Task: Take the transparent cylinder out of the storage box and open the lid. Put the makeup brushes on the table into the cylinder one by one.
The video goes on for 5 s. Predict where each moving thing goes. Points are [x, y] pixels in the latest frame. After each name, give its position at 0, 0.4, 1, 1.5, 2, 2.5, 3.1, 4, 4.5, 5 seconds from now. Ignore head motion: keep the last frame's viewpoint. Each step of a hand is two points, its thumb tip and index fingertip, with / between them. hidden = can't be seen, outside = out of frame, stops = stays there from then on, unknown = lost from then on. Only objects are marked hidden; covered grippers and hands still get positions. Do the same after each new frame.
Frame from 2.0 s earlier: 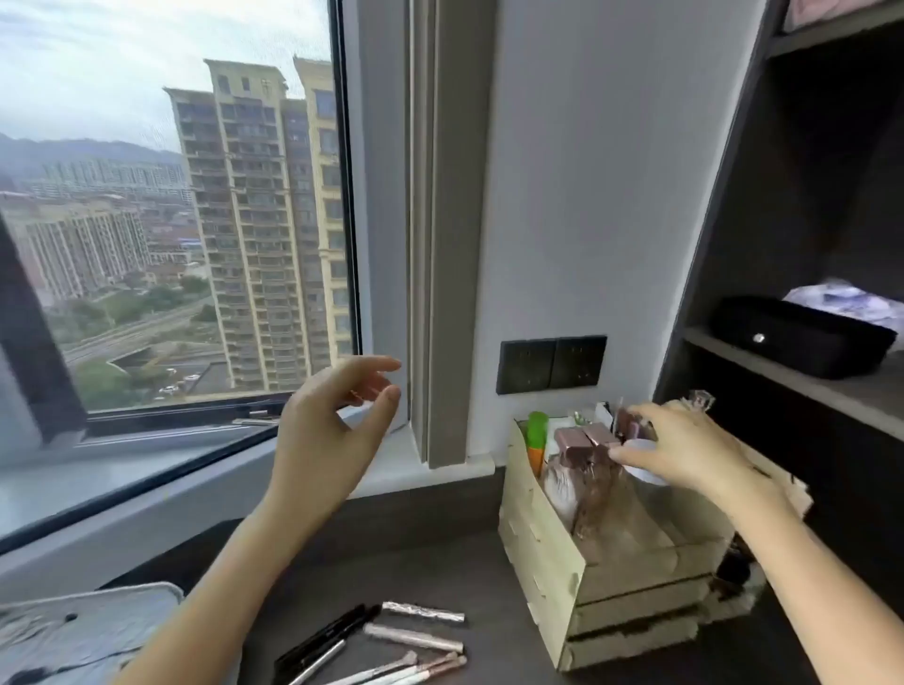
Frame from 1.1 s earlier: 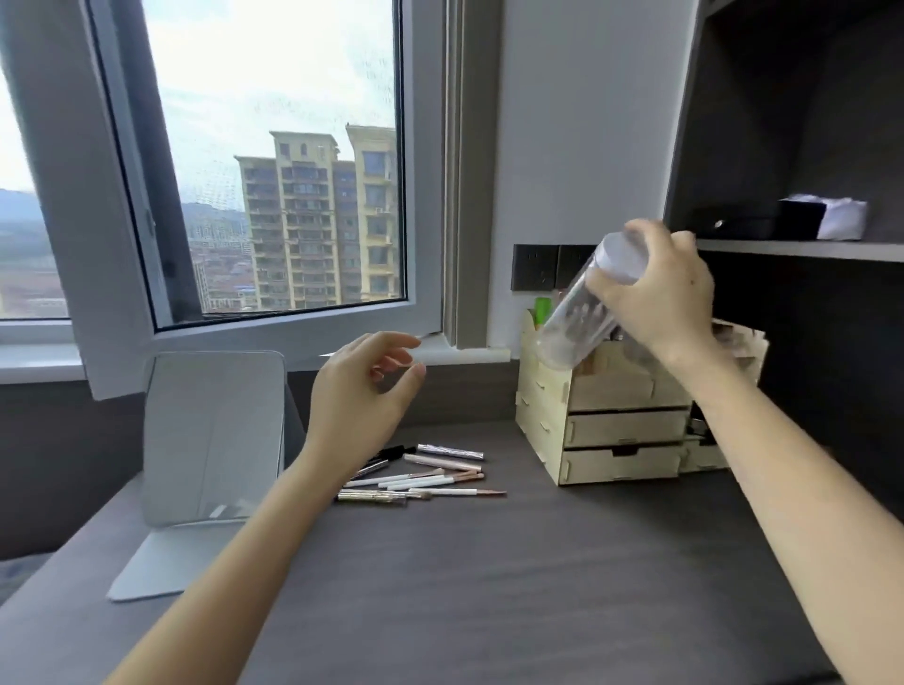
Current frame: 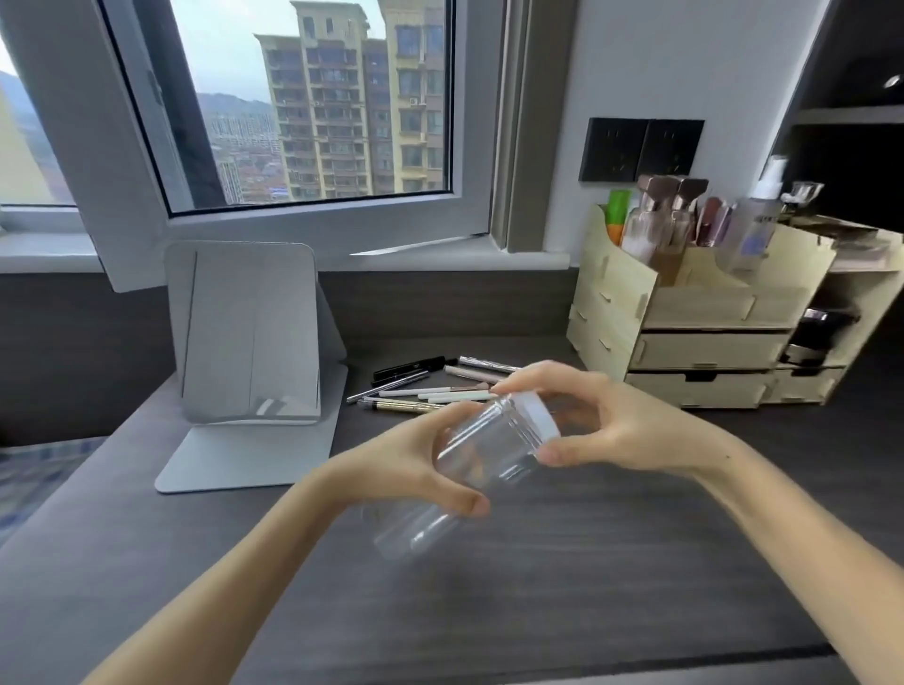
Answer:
transparent plastic cylinder: [452, 480] [390, 405] [357, 387] [380, 394] [408, 423] [382, 410] [371, 398] [375, 403] stops
white round lid: [537, 425] [571, 425] [533, 399] stops
white makeup brush with rose-gold ferrule: [507, 409] [507, 409] [488, 407] [468, 366] [400, 433] [382, 425] hidden hidden hidden hidden
white makeup brush with rose-gold ferrule: [465, 397] [465, 397] [465, 397] [465, 397] [465, 397] [439, 409] [479, 369] hidden hidden hidden
white makeup brush with rose-gold ferrule: hidden hidden hidden hidden [459, 369] [459, 369] [459, 369] [466, 392] [471, 400] [481, 351]
left hand: [487, 504]/[511, 413] [417, 398]/[390, 350] [405, 406]/[337, 354] [395, 428]/[364, 357] [405, 453]/[400, 378] [386, 446]/[374, 373] [379, 427]/[357, 363] [372, 434]/[363, 367] [375, 433]/[362, 367] [380, 431]/[366, 366]
right hand: [523, 455]/[487, 398] [557, 447]/[575, 423] [536, 433]/[532, 430] [510, 365]/[496, 375] [436, 425]/[435, 434] [461, 409]/[465, 413] [554, 360]/[552, 366] [511, 393]/[502, 390] [503, 403]/[498, 402] [538, 372]/[530, 379]

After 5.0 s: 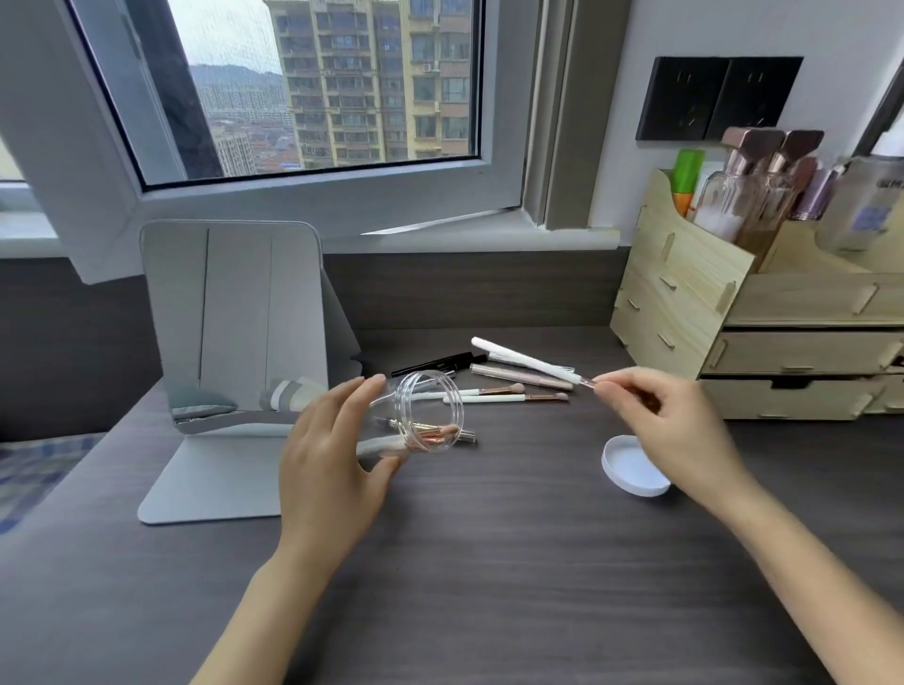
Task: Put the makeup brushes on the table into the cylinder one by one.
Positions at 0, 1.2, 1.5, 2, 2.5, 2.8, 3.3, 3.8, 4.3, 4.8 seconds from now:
transparent plastic cylinder: [398, 418] [405, 420] [405, 421] [409, 430] [404, 426] [400, 421] [400, 416] [401, 420] [348, 387] [326, 379]
white makeup brush with rose-gold ferrule: [506, 398] [501, 400] [505, 416] [467, 416] [408, 441] hidden hidden hidden hidden hidden
white makeup brush with rose-gold ferrule: [475, 393] [475, 393] [475, 393] [475, 393] [475, 393] [472, 393] [483, 379] [459, 413] hidden hidden
left hand: [400, 452]/[382, 375] [400, 455]/[389, 379] [402, 455]/[389, 381] [408, 461]/[400, 384] [400, 462]/[394, 384] [393, 456]/[386, 380] [393, 452]/[381, 374] [397, 452]/[383, 375] [389, 423]/[327, 358] [375, 413]/[304, 353]
right hand: [597, 384]/[588, 393] [553, 408]/[536, 401] [562, 433]/[557, 427] [515, 413]/[513, 415] [500, 434]/[445, 409] [519, 397]/[505, 390] [540, 368]/[538, 372] [508, 408]/[507, 407] [469, 420]/[475, 413] [447, 423]/[451, 423]

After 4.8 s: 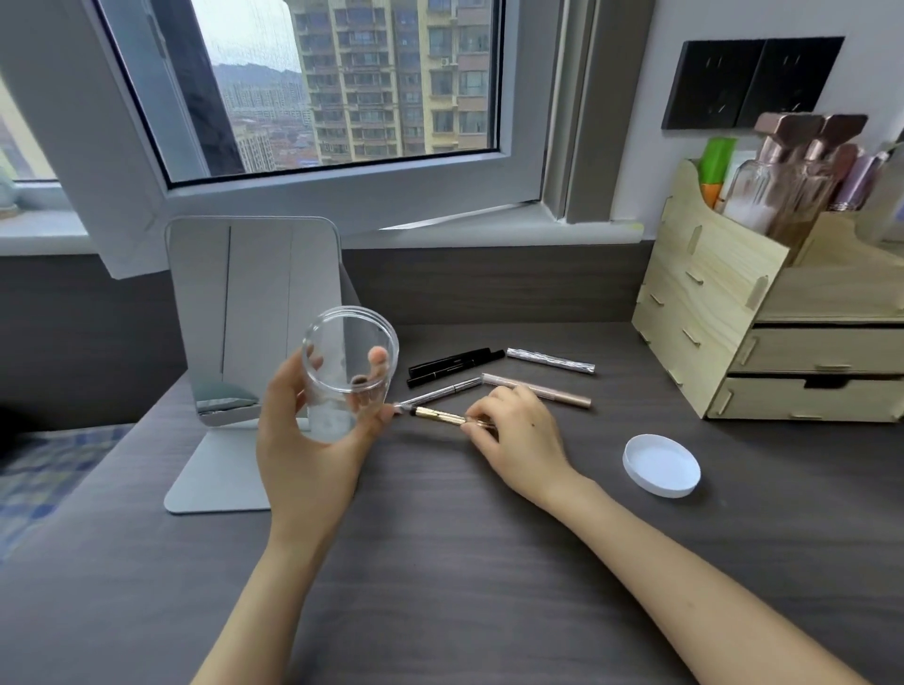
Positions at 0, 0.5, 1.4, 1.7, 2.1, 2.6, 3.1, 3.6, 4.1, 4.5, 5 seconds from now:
transparent plastic cylinder: [345, 374] [400, 401] [411, 407] [413, 408] [424, 416] [428, 421] [423, 415] [425, 418] [427, 420] [430, 418] [434, 404]
gold makeup pen: [445, 418] [496, 401] [394, 424] [396, 425] [409, 432] [416, 437] [407, 433] [411, 442] [416, 443] [412, 442] [418, 417]
pale pink makeup pen: [537, 391] [537, 391] [531, 391] [530, 390] [552, 341] [473, 415] [430, 415] [435, 423] hidden hidden hidden
slim silver makeup pencil: [439, 394] [439, 394] [439, 394] [439, 394] [439, 394] [439, 394] [439, 394] [527, 601] [524, 422] [443, 413] hidden
left hand: [393, 408]/[323, 348] [412, 425]/[374, 361] [420, 435]/[393, 362] [416, 441]/[393, 365] [422, 450]/[409, 374] [438, 450]/[420, 378] [428, 444]/[407, 373] [433, 448]/[412, 376] [438, 449]/[417, 377] [442, 444]/[414, 374] [441, 431]/[415, 365]
right hand: [464, 419]/[468, 420] [542, 415]/[539, 414] [503, 381]/[482, 380] [568, 394]/[574, 391] [603, 372]/[594, 374] [510, 415]/[524, 415] [497, 446]/[494, 443] [551, 581]/[560, 565] [535, 415]/[548, 415] [514, 398]/[484, 370] [524, 330]/[518, 342]

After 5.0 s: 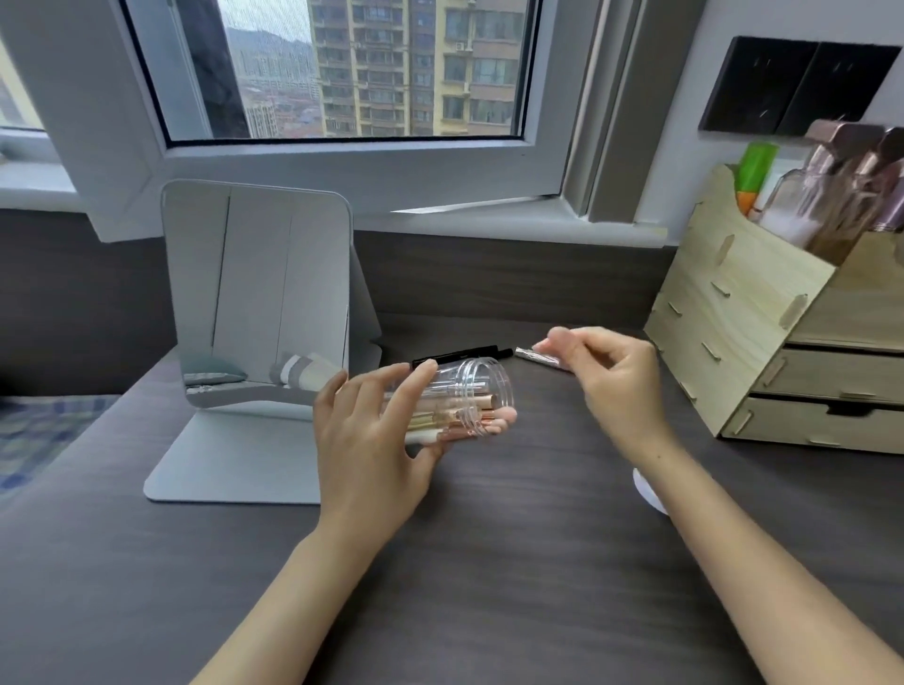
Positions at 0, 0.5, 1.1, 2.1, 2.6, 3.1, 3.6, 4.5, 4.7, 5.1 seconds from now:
transparent plastic cylinder: [442, 404] [443, 406] [440, 402] [398, 383] [390, 377] [413, 395] [412, 408] [415, 390] stops
gold makeup pen: [431, 421] [429, 422] [421, 430] [383, 420] [378, 416] [392, 435] hidden hidden hidden hidden
silver-white patterned makeup pen: [542, 359] [539, 357] [613, 337] [409, 379] [401, 372] hidden hidden hidden hidden hidden
slim black makeup pencil: [470, 357] [470, 357] [470, 357] [488, 358] [481, 373] [508, 360] [419, 431] hidden hidden hidden
black eyeliner pen with white lettering: [456, 353] [456, 353] [456, 353] [456, 353] [456, 353] [456, 353] [456, 353] [446, 319] [447, 325] [536, 347]
left hand: [447, 433]/[426, 360] [443, 436]/[429, 362] [456, 433]/[422, 360] [421, 420]/[371, 341] [417, 416]/[363, 339] [426, 432]/[389, 351] [438, 433]/[400, 357] [434, 420]/[388, 346] stops
right hand: [545, 332]/[537, 344] [550, 359]/[559, 354] [617, 329]/[622, 302] [517, 358]/[515, 342] [511, 378]/[504, 366] [594, 354]/[568, 354] [452, 391]/[446, 388] [475, 326]/[481, 321] [477, 327]/[483, 323] [597, 350]/[574, 347]

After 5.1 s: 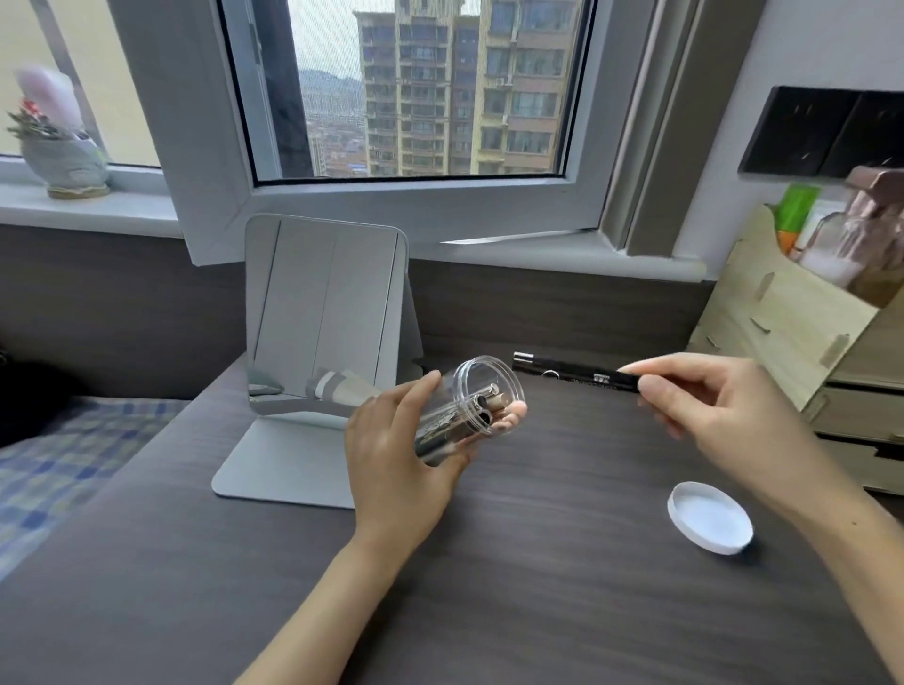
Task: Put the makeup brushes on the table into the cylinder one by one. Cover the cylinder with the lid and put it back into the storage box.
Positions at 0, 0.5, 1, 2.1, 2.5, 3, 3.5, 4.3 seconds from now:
transparent plastic cylinder: [459, 410] [475, 432] [485, 432] [523, 474] [508, 544] [558, 507] [672, 432] outside
white round lid: [709, 517] [709, 517] [707, 517] [633, 478] [640, 489] [684, 498] [784, 402] outside
black eyeliner pen with white lettering: [576, 373] [492, 444] hidden hidden hidden hidden hidden hidden
left hand: [472, 442]/[437, 370] [497, 458]/[467, 386] [498, 461]/[470, 388] [536, 531]/[528, 411] [566, 591]/[580, 452] [595, 572]/[587, 434] [707, 507]/[655, 369] [734, 310]/[717, 254]
right hand: [635, 379]/[612, 374] [512, 410]/[527, 424] [670, 518]/[681, 451] [593, 517]/[578, 402] [602, 517]/[575, 419] [653, 418]/[595, 385] [677, 415]/[704, 322] outside

